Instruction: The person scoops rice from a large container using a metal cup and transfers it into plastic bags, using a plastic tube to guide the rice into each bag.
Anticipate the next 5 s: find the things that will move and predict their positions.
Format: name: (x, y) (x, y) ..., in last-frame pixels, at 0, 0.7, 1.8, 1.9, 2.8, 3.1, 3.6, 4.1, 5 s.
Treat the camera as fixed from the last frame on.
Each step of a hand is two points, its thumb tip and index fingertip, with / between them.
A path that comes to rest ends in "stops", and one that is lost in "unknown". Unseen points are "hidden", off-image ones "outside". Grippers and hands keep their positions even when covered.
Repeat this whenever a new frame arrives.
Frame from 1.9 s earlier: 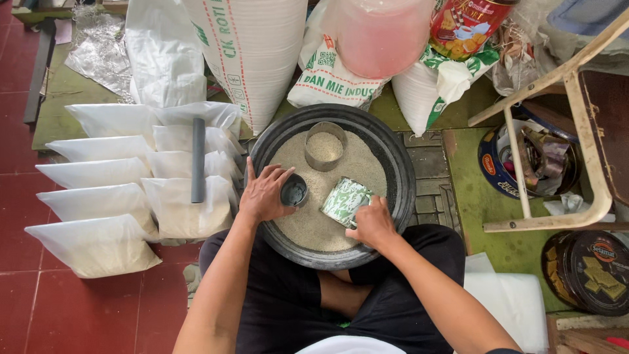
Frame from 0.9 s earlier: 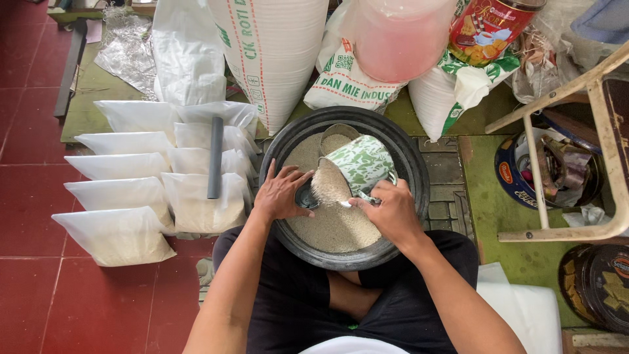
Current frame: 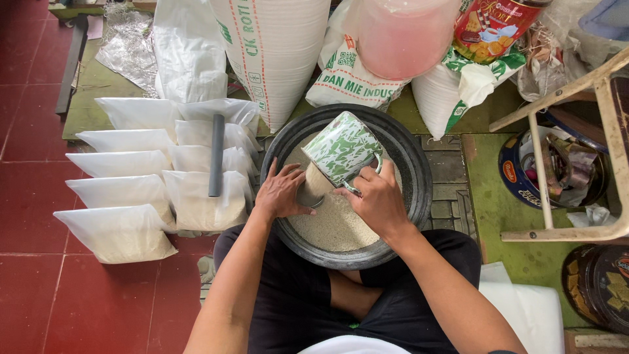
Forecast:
green and white enamel mug: (342, 148) (335, 149) (376, 187) (355, 203) (344, 164) (337, 150) (335, 145) (375, 143) (452, 174)
right hand: (336, 194)/(359, 194) (335, 194)/(357, 196) (367, 217)/(383, 216) (353, 234)/(371, 227) (347, 208)/(368, 205) (342, 195)/(360, 195) (340, 191)/(357, 191) (379, 171)/(385, 182) (450, 197)/(456, 199)

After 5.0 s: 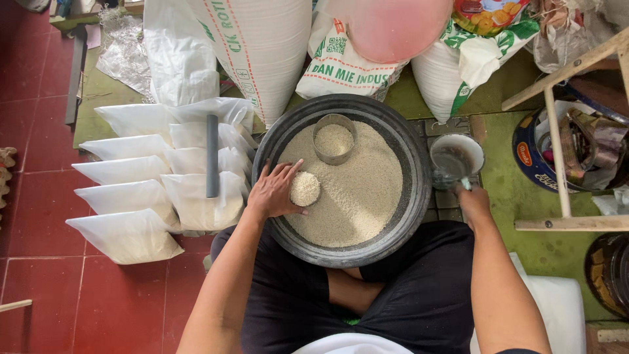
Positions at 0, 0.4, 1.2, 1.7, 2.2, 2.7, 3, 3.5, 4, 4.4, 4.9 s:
gray plastic tube: (212, 156) (212, 156) (211, 143) (311, 205) (315, 208) (321, 190) (324, 189) (205, 146) (210, 156) (206, 161) (206, 161)
left hand: (309, 217)/(302, 161) (288, 173)/(288, 150) (216, 171)/(207, 177) (279, 207)/(274, 193) (284, 205)/(280, 185) (287, 182)/(292, 159) (289, 179)/(288, 164) (206, 178)/(199, 186) (215, 179)/(200, 184) (274, 168)/(271, 158) (272, 169)/(271, 165)
right hand: (453, 186)/(461, 187) (412, 193)/(422, 181) (379, 209)/(383, 205) (335, 232)/(341, 203) (346, 229)/(349, 211) (348, 216)/(355, 198) (348, 215)/(356, 196) (349, 215)/(353, 207) (350, 217)/(353, 211) (314, 222)/(330, 184) (294, 209)/(312, 173)

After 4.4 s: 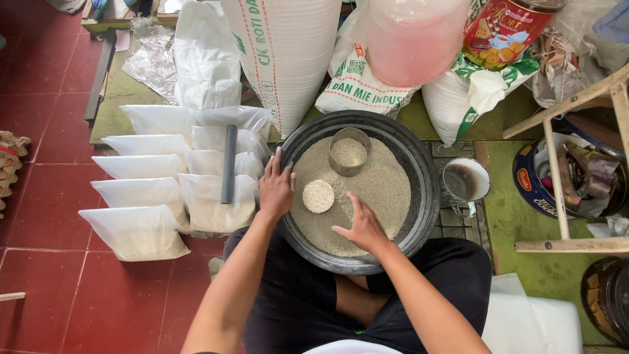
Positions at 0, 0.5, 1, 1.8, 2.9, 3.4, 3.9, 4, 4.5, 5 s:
small dark gray measuring cup: (318, 197) (319, 198) (367, 191) (387, 144) (383, 133) (376, 128) (389, 128) (383, 127) (384, 126) (373, 131)
right hand: (330, 230)/(347, 194) (308, 217)/(328, 184) (354, 215)/(378, 176) (380, 165)/(400, 127) (389, 151)/(392, 113) (382, 145)/(379, 107) (393, 145)/(386, 108) (387, 144)/(379, 108) (392, 143)/(381, 107) (379, 144)/(365, 115)

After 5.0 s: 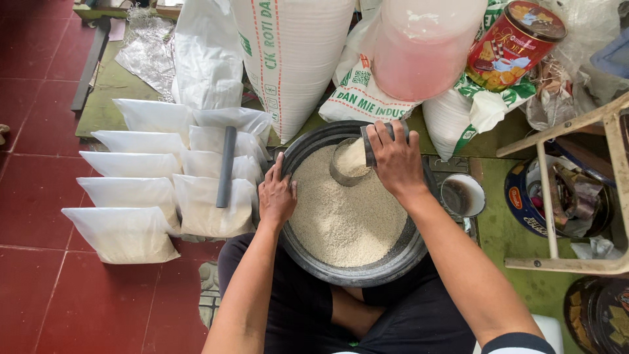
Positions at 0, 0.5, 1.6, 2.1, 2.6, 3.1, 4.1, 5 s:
small dark gray measuring cup: (378, 144) (384, 144) (378, 148) (393, 186) (337, 229) (383, 190) (394, 141) (380, 133)
right hand: (382, 157)/(371, 128) (390, 153)/(377, 128) (385, 156)/(370, 134) (397, 203)/(391, 171) (340, 246)/(332, 215) (383, 206)/(388, 177) (396, 160)/(392, 123) (388, 144)/(375, 117)

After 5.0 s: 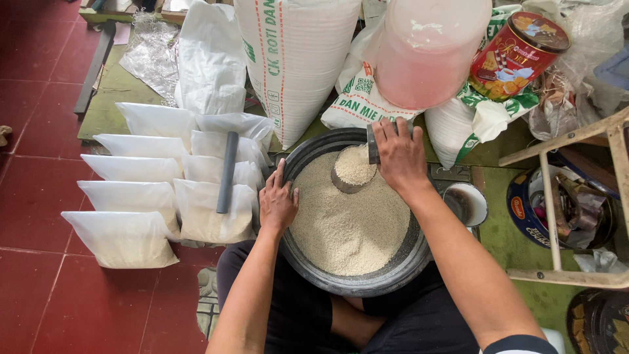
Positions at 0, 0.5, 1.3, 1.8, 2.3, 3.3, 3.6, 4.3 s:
small dark gray measuring cup: (382, 142) (373, 143) (395, 138) (394, 140) (358, 240) (386, 166) (387, 153) (385, 145)
right hand: (390, 153)/(377, 126) (378, 159)/(366, 129) (401, 150)/(391, 121) (404, 148)/(389, 124) (362, 257)/(352, 224) (389, 184)/(381, 148) (393, 170)/(383, 136) (392, 161)/(380, 130)

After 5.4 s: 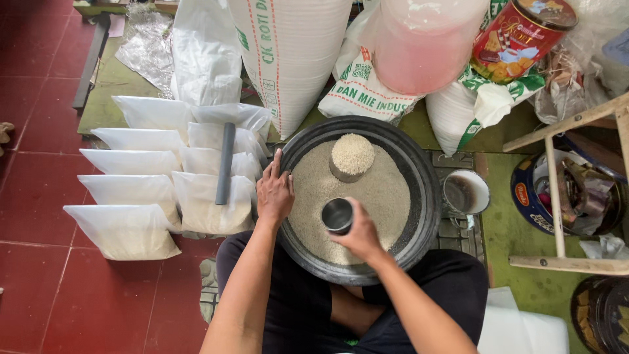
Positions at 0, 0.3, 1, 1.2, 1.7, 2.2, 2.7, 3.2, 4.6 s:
small dark gray measuring cup: (337, 216) (303, 180) (341, 221) (317, 209) (342, 209) (319, 212) (326, 217) stops
gray plastic tube: (225, 163) (225, 163) (225, 163) (225, 163) (225, 163) (225, 163) (225, 163) (225, 163) (352, 128)
left hand: (291, 179)/(289, 174) (293, 177)/(289, 167) (298, 177)/(289, 168) (297, 177)/(289, 168) (298, 177)/(290, 168) (299, 177)/(290, 169) (292, 175)/(286, 164) (229, 196)/(213, 191) (328, 138)/(326, 126)
right hand: (327, 239)/(346, 200) (297, 198)/(313, 162) (341, 241)/(349, 210) (314, 230)/(325, 195) (339, 230)/(348, 194) (316, 231)/(319, 193) (372, 247)/(379, 236) (379, 241)/(381, 237) (373, 172)/(376, 121)

